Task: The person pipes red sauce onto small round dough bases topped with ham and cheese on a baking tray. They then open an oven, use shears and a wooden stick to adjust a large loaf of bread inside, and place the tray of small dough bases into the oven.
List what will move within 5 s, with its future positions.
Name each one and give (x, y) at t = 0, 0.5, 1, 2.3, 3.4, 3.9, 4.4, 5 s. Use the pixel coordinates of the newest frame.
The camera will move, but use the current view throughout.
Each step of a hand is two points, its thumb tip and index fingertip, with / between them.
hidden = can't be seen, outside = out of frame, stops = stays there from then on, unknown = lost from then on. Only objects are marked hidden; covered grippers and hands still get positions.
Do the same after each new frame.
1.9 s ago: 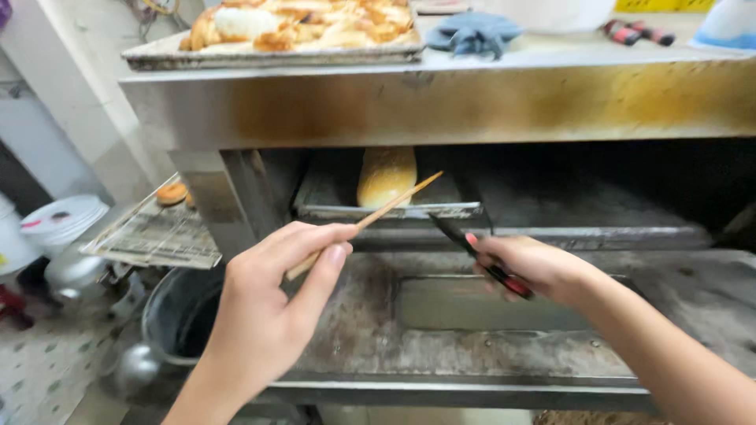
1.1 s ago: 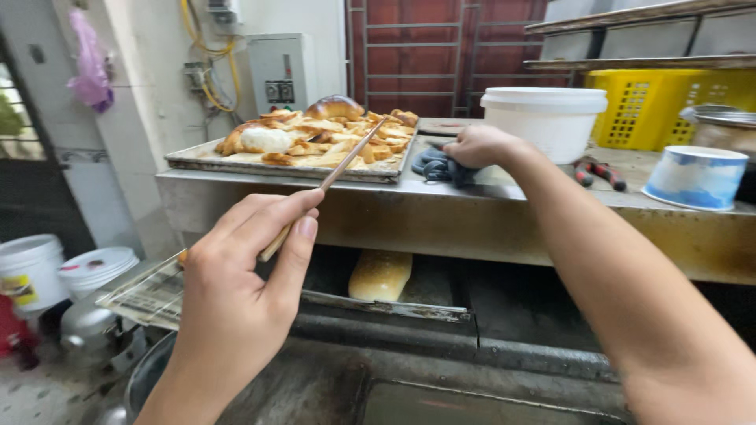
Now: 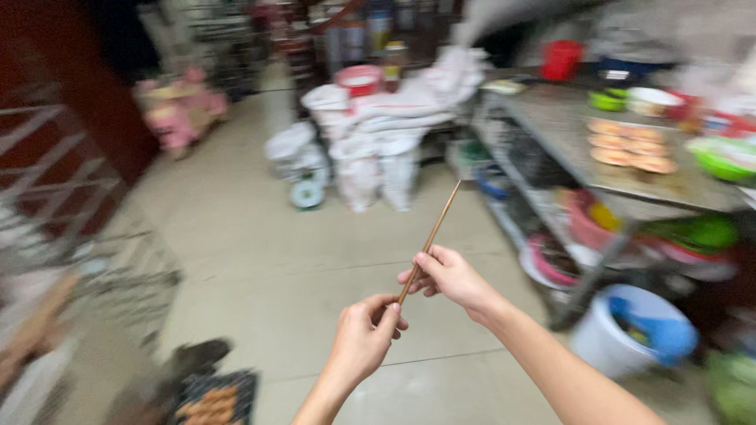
wooden stick: (428, 246) outside outside outside hidden hidden hidden hidden
baking tray with six mini pizzas: (631, 159) (631, 159) (631, 159) (631, 159) (669, 160) (656, 159) (576, 148) (449, 369)
left hand: (395, 305)/(401, 301) (684, 314)/(686, 323) outside outside (588, 198)/(590, 200) (597, 209)/(601, 211) (598, 262)/(598, 255) outside
right hand: (418, 255)/(414, 269) (708, 287)/(697, 299) outside outside (735, 219)/(724, 236) (729, 190)/(718, 214) (619, 142)/(610, 170) (454, 239)/(451, 272)

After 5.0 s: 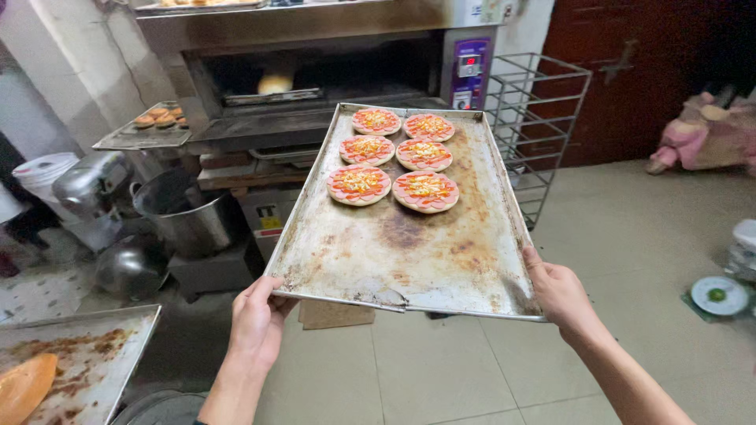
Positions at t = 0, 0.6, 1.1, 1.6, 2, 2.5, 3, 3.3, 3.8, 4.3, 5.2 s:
baking tray with six mini pizzas: (408, 198) (356, 122) (339, 99) (326, 79) (324, 76) (333, 72) (337, 70) (320, 42) (320, 42) (320, 42) hidden
steel oven door with window and handle: (301, 126) (301, 126) (301, 126) (301, 126) (301, 126) (301, 126) (301, 126) (301, 126) (301, 126) (291, 97) (281, 63)
left hand: (274, 278)/(288, 271) (283, 181)/(289, 179) (284, 148)/(292, 149) (296, 147)/(300, 145) (302, 131)/(301, 133) (313, 105)/(313, 108) (316, 101)/(317, 104) (315, 88)/(314, 86) (271, 163)/(275, 162) (270, 136)/(275, 131) (264, 59)/(269, 62)
right hand: (527, 250)/(515, 280) (440, 150)/(441, 175) (408, 113)/(417, 123) (384, 136)/(384, 134) (376, 120)/(380, 119) (371, 98)/(374, 100) (369, 98)/(377, 100) (343, 85)/(348, 86) (318, 66)/(323, 69) (332, 107)/(338, 109) (327, 65)/(331, 52)

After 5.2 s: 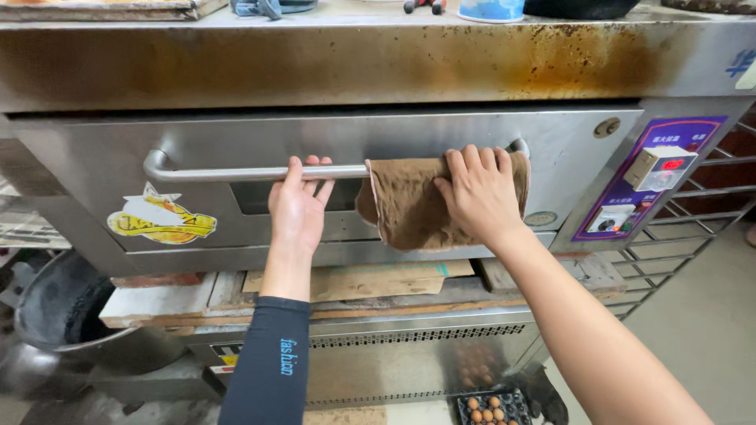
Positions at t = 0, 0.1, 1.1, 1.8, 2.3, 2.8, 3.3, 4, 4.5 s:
steel oven door with window and handle: (337, 183) (333, 180) (216, 256) hidden hidden hidden hidden hidden hidden
left hand: (292, 159)/(302, 161) (292, 154)/(302, 157) outside unknown
right hand: (438, 182)/(450, 156) (435, 175)/(447, 151) (233, 285)/(231, 271) unknown

